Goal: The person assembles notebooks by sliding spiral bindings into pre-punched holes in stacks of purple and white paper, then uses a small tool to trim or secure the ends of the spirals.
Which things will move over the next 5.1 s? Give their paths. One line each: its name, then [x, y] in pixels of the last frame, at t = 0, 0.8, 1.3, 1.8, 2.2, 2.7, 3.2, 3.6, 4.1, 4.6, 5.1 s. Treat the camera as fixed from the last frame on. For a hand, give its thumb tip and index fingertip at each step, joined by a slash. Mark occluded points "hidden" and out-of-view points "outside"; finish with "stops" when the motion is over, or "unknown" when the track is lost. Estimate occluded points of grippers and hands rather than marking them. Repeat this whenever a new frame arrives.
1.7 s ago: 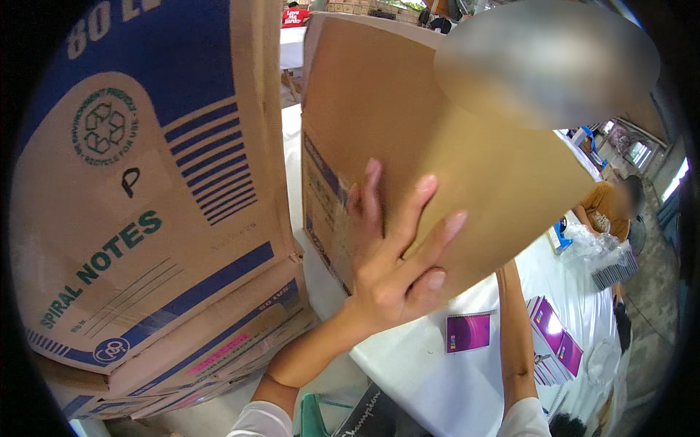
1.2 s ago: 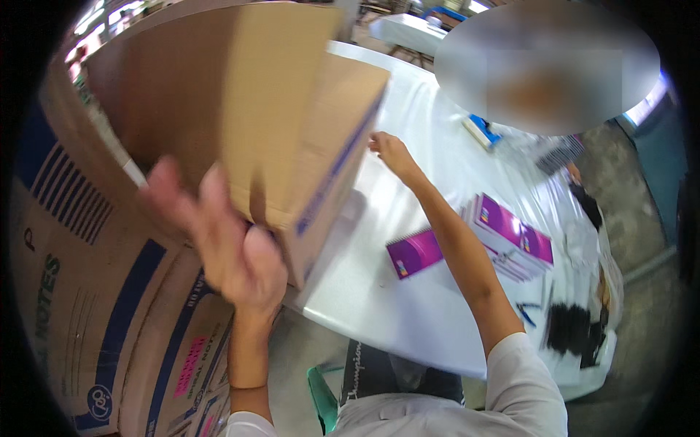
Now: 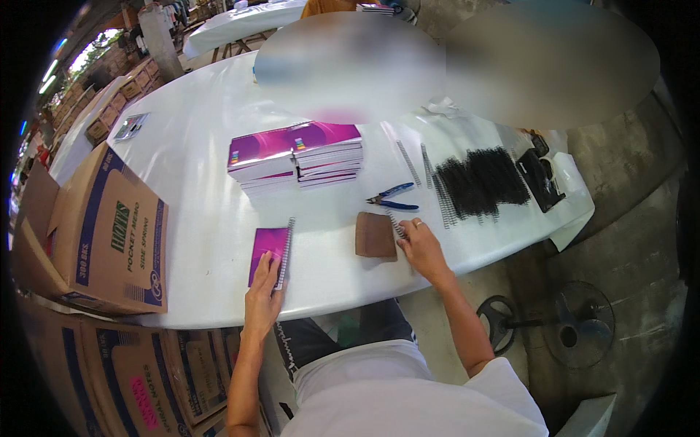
purple pocket notebook: [270, 257] [261, 245] [250, 241] [267, 253] [277, 243] [247, 254] [189, 291] [186, 290] [183, 280] stops
blue-handled cutting pliers: [392, 199] [384, 199] [393, 191] [311, 241] [290, 273] [286, 265] [321, 214] [343, 206] stops
left hand: [278, 283]/[274, 255] [280, 268]/[260, 245] [257, 261]/[236, 240] [267, 269]/[254, 252] [285, 266]/[269, 242] [260, 278]/[240, 253] [210, 318]/[195, 296] [200, 324]/[196, 299] [267, 194]/[249, 150] [272, 178]/[265, 145] [269, 170]/[266, 147]
right hand: [400, 241]/[402, 227] [398, 208]/[396, 189] [389, 201]/[394, 200] [320, 263]/[327, 235] [303, 289]/[309, 264] [297, 274]/[307, 268] [320, 227]/[324, 197] [244, 329]/[217, 309] [308, 246]/[301, 229] [345, 223]/[344, 213] [308, 206]/[306, 208]

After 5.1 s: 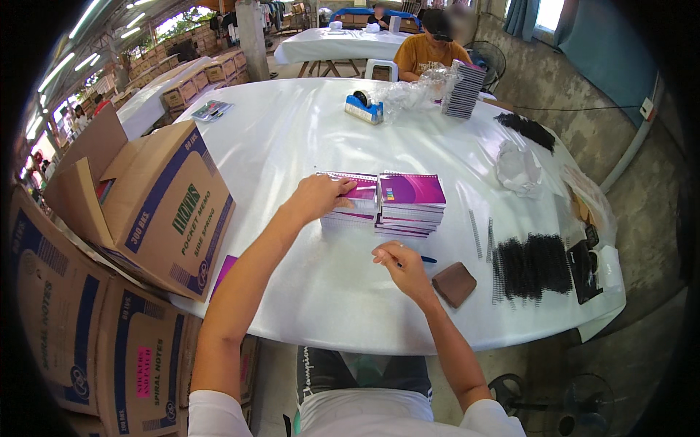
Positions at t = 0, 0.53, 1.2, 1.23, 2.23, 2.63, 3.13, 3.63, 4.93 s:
purple pocket notebook: [348, 189] [349, 187] [349, 188] [348, 188] [350, 295] [360, 304] [368, 312] [356, 314] [357, 313]
black spiral coil: [475, 234] [475, 234] [475, 234] [475, 234] [475, 234] [475, 234] [485, 217] [459, 251] [402, 290]
left hand: [350, 207]/[352, 184] [344, 205]/[351, 185] [342, 203]/[358, 185] [342, 203]/[359, 185] [328, 299]/[314, 254] [352, 313]/[335, 264] [379, 323]/[392, 296] [382, 323]/[386, 290] [386, 319]/[388, 292]
right hand: [379, 253]/[375, 254] [374, 268]/[371, 268] [372, 238]/[366, 245] [372, 237]/[366, 245] [377, 298]/[376, 288] [375, 309]/[376, 299] [470, 213]/[473, 211] [446, 252]/[454, 243] [437, 300]/[439, 294]

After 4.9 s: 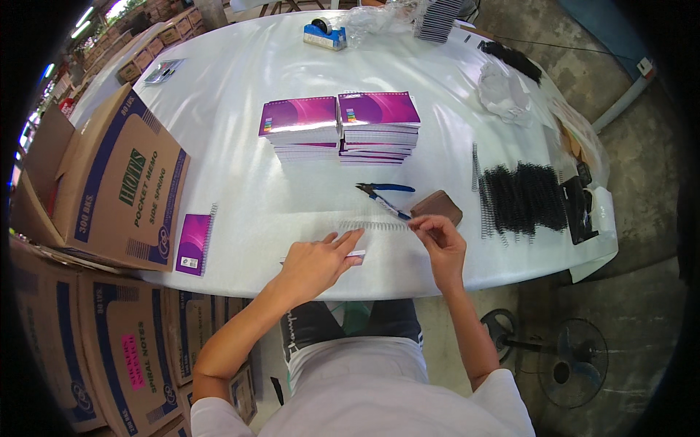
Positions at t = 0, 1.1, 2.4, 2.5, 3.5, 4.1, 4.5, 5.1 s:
brown leather pad: [437, 209] [437, 209] [437, 209] [437, 209] [356, 241] [367, 231] [341, 225] [334, 224]
purple pocket notebook: [326, 258] [326, 258] [326, 264] [323, 265] [326, 256] [326, 252] [329, 243] [330, 240]
black spiral coil: [377, 226] [390, 240] [411, 259] [390, 265] [380, 260] [380, 249] [370, 242] [359, 241]
left hand: [360, 262]/[360, 229] [359, 262]/[356, 229] [361, 272]/[366, 246] [361, 276]/[367, 252] [348, 266]/[344, 213] [344, 261]/[335, 217] [337, 250]/[330, 206] [332, 242]/[294, 184]
right hand: [418, 235]/[420, 228] [381, 246]/[382, 236] [375, 273]/[373, 259] [401, 229]/[410, 205] [377, 254]/[355, 240] [386, 236]/[363, 228] [374, 231]/[350, 224] [361, 232]/[345, 220]

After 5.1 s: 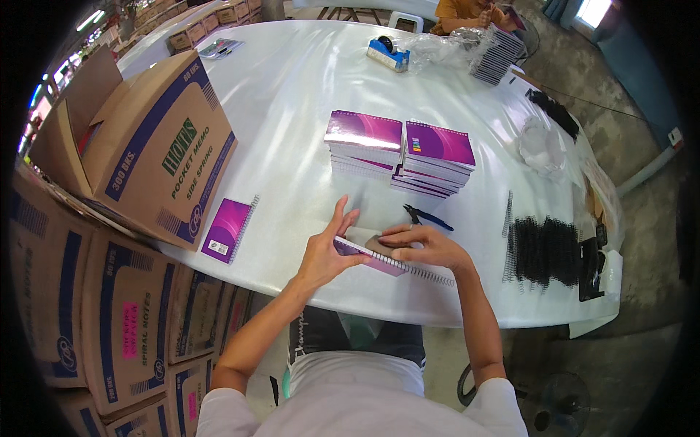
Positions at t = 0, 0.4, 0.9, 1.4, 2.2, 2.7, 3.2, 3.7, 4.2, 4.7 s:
brown leather pad: [385, 246] [398, 247] [374, 244] [396, 214] [382, 265] [404, 228] [385, 272] [389, 244] [378, 248] [388, 230]
purple pocket notebook: [369, 258] [371, 259] [369, 256] [377, 254] [372, 254] [377, 260] [377, 256] [379, 262] stops
black spiral coil: [402, 265] [402, 262] [393, 265] [388, 247] [391, 245] [394, 253] [397, 247] [400, 261] [398, 263] [389, 262]
left hand: [369, 260]/[345, 196] [366, 261]/[350, 205] [360, 258]/[352, 209] [355, 249]/[360, 225] [357, 249]/[367, 236] [354, 257]/[364, 241] [356, 257]/[367, 239] [355, 260]/[358, 227] [356, 260]/[358, 228] [360, 257]/[357, 220]
right hand: [403, 257]/[387, 242] [407, 258]/[388, 243] [388, 253]/[374, 237] [395, 247]/[393, 201] [391, 278]/[372, 267] [411, 262]/[394, 229] [392, 291]/[374, 282] [398, 249]/[385, 240] [388, 251]/[375, 240] [401, 245]/[395, 230]

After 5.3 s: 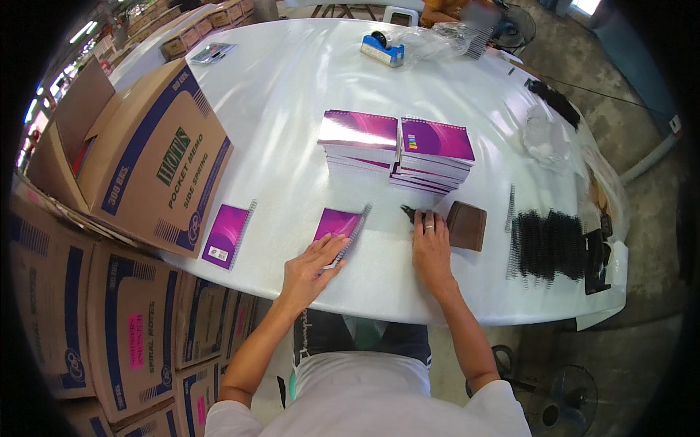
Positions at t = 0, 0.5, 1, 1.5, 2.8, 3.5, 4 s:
blue-handled cutting pliers: [419, 216] [355, 272] [354, 282] [409, 211] stops
purple pocket notebook: [337, 234] [338, 232] [339, 236] [289, 230] [223, 238] stops
black spiral coil: [353, 233] [350, 227] [351, 230] [288, 215] [242, 236] stops
purple pocket notebook: [359, 128] [359, 128] [359, 128] [359, 128] [362, 129] [360, 269] [365, 269]
left hand: [341, 260]/[340, 234] [345, 257]/[339, 229] [336, 263]/[333, 232] [249, 238]/[253, 209] [358, 163]/[365, 119] [351, 272]/[309, 215] [377, 278]/[393, 245]
right hand: [413, 233]/[415, 212] [365, 285]/[359, 262] [361, 276]/[351, 278] [305, 235]/[301, 219] [417, 239]/[404, 222] [384, 274]/[380, 262] [430, 258]/[427, 245]

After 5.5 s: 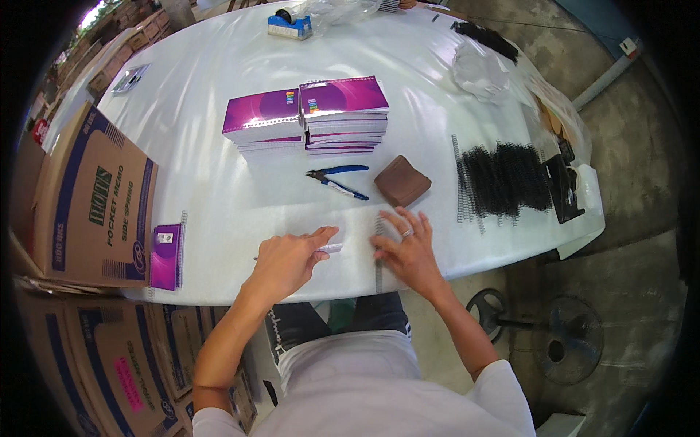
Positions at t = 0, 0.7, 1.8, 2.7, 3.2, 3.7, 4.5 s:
brown leather pad: [402, 182] [402, 182] [402, 182] [402, 182] [402, 182] [356, 242] [363, 171]
black spiral coil: [380, 253] [368, 229] [375, 225] [379, 240] [375, 260] [378, 259] [368, 247]
left hand: [322, 257]/[333, 229] [326, 251]/[332, 220] [326, 245]/[331, 216] [330, 254]/[336, 229] [333, 268]/[349, 242] [324, 269]/[319, 216] [322, 256]/[318, 231]
right hand: [380, 252]/[382, 237] [364, 238]/[358, 224] [353, 237]/[349, 226] [352, 254]/[354, 242] [368, 255]/[357, 246] [388, 234]/[365, 222] [365, 218]/[362, 196]

